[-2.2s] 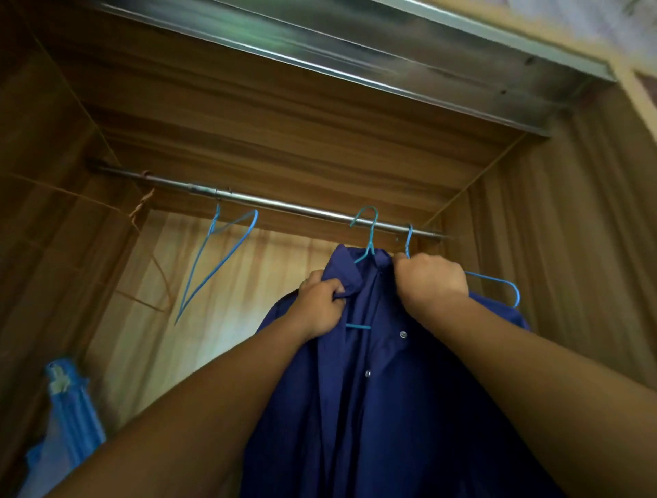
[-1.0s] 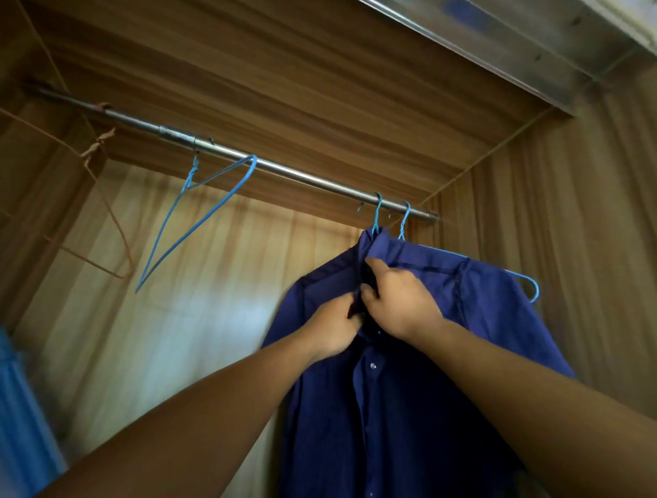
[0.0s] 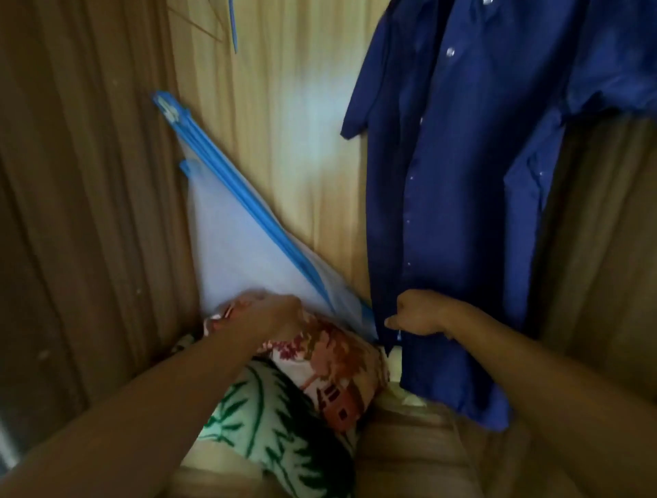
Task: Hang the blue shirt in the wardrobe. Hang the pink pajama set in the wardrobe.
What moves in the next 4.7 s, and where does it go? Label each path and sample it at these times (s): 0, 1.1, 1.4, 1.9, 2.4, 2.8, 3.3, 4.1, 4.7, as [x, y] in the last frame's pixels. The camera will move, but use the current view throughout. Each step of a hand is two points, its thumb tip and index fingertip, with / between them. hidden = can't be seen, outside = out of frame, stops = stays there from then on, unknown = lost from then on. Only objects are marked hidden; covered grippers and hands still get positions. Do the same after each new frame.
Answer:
left hand: [315, 324]/[298, 326] outside unknown

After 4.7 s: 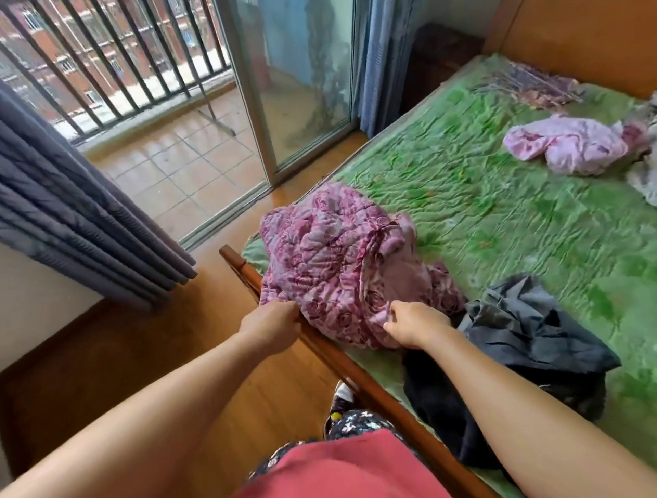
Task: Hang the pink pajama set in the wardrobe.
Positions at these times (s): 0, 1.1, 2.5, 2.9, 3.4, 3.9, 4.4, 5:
pink floral pajama top: [344, 262] [365, 243] [377, 208] [379, 219] [380, 236] [370, 206] [433, 45] [499, 48]
left hand: [298, 320]/[296, 321] [369, 280]/[392, 277] [347, 137]/[356, 129] [320, 225]/[320, 211] [313, 241]/[322, 224] [323, 154]/[329, 149] outside outside
right hand: [384, 321]/[393, 317] [387, 327]/[388, 319] [336, 191]/[350, 184] [384, 240]/[395, 225] [393, 252]/[396, 239] [426, 180]/[428, 162] outside outside

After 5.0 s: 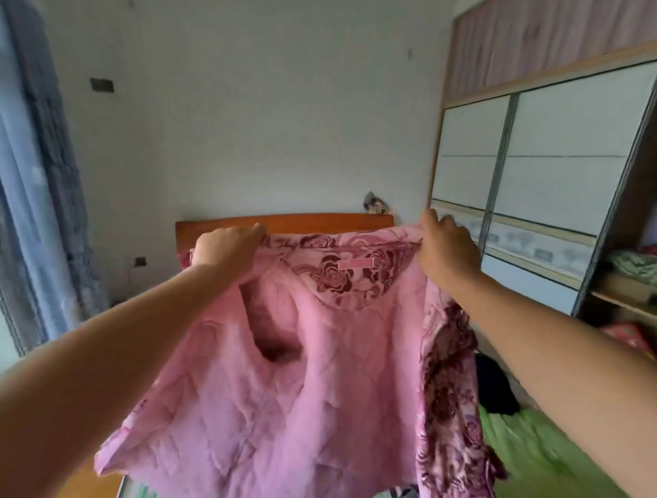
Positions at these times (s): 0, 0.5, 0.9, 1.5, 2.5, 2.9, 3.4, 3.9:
pink floral pajama top: [318, 370] [612, 425] outside outside outside outside outside outside
left hand: [250, 255]/[258, 233] [497, 275]/[497, 238] outside outside outside outside outside outside
right hand: [432, 244]/[430, 220] outside outside outside outside outside outside outside

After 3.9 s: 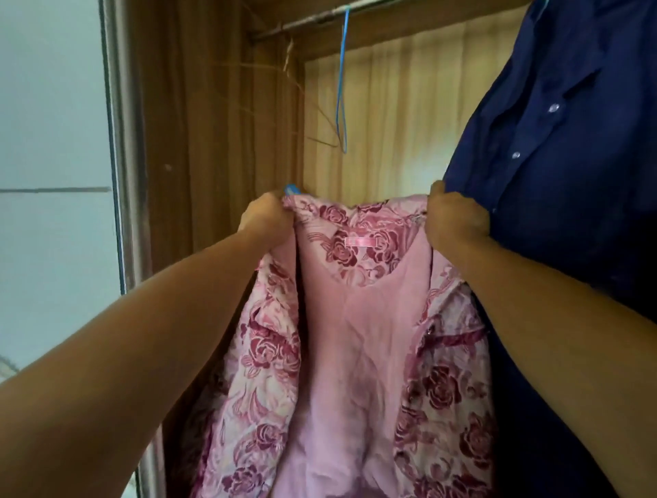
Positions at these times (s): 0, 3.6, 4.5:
pink floral pajama top: [354, 359] [337, 426] [337, 426]
blue wire hanger: [342, 87] [323, 348] [351, 311]
left hand: [287, 209]/[287, 208] [324, 307]/[318, 322] [326, 326]/[329, 330]
right hand: [448, 213]/[444, 190] [277, 264]/[273, 271] [331, 190]/[335, 198]

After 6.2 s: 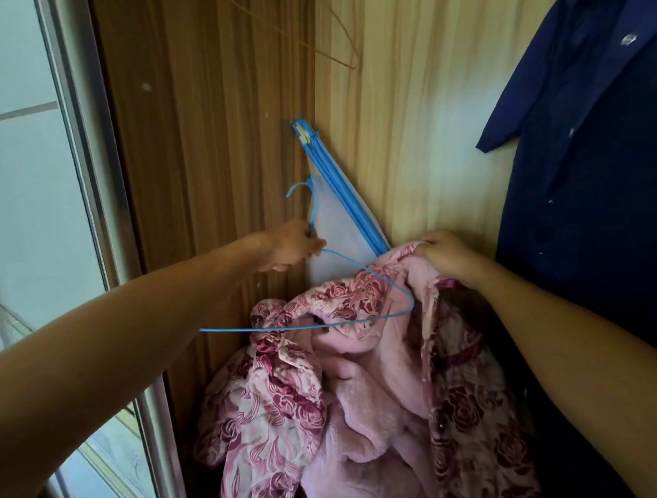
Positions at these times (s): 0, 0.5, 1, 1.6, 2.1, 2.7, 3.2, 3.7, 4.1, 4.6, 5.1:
pink floral pajama top: [364, 395] [371, 386] [365, 394] [360, 365] [375, 249] [384, 148] [397, 90] [363, 73] [351, 98] [356, 126] [343, 129]
blue wire hanger: [318, 290] [346, 317] [352, 308] [382, 253] [392, 115] [408, 4] outside outside outside outside outside
left hand: [324, 242]/[315, 254] [369, 244]/[372, 264] [348, 271]/[340, 259] [336, 245]/[331, 244] [345, 160]/[318, 135] [371, 26]/[349, 6] outside outside outside outside outside
right hand: [419, 253]/[419, 261] [384, 234]/[375, 233] [390, 285]/[399, 271] [404, 244]/[424, 236] [418, 117]/[428, 116] [455, 45]/[472, 38] outside outside outside outside outside

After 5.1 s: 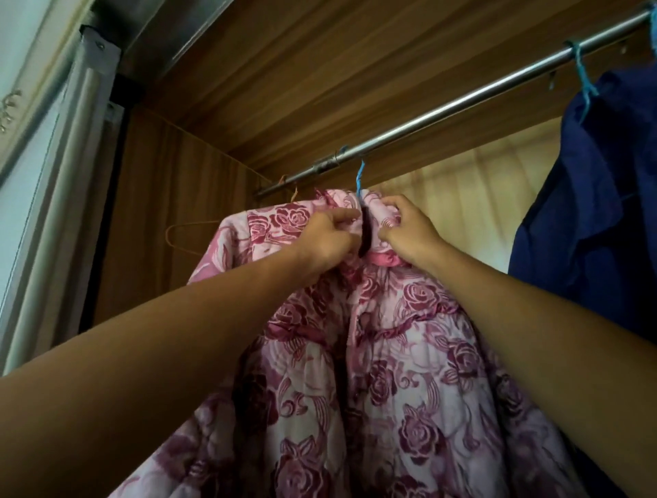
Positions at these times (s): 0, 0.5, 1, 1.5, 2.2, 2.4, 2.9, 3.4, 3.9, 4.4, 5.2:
pink floral pajama top: [349, 359] [353, 387] [338, 422] [338, 422] hidden hidden hidden hidden hidden hidden hidden
left hand: [355, 246]/[359, 217] [366, 326]/[372, 298] [445, 450]/[430, 457] outside unknown
right hand: [376, 232]/[376, 209] [405, 289]/[411, 244] [583, 468]/[598, 469] unknown

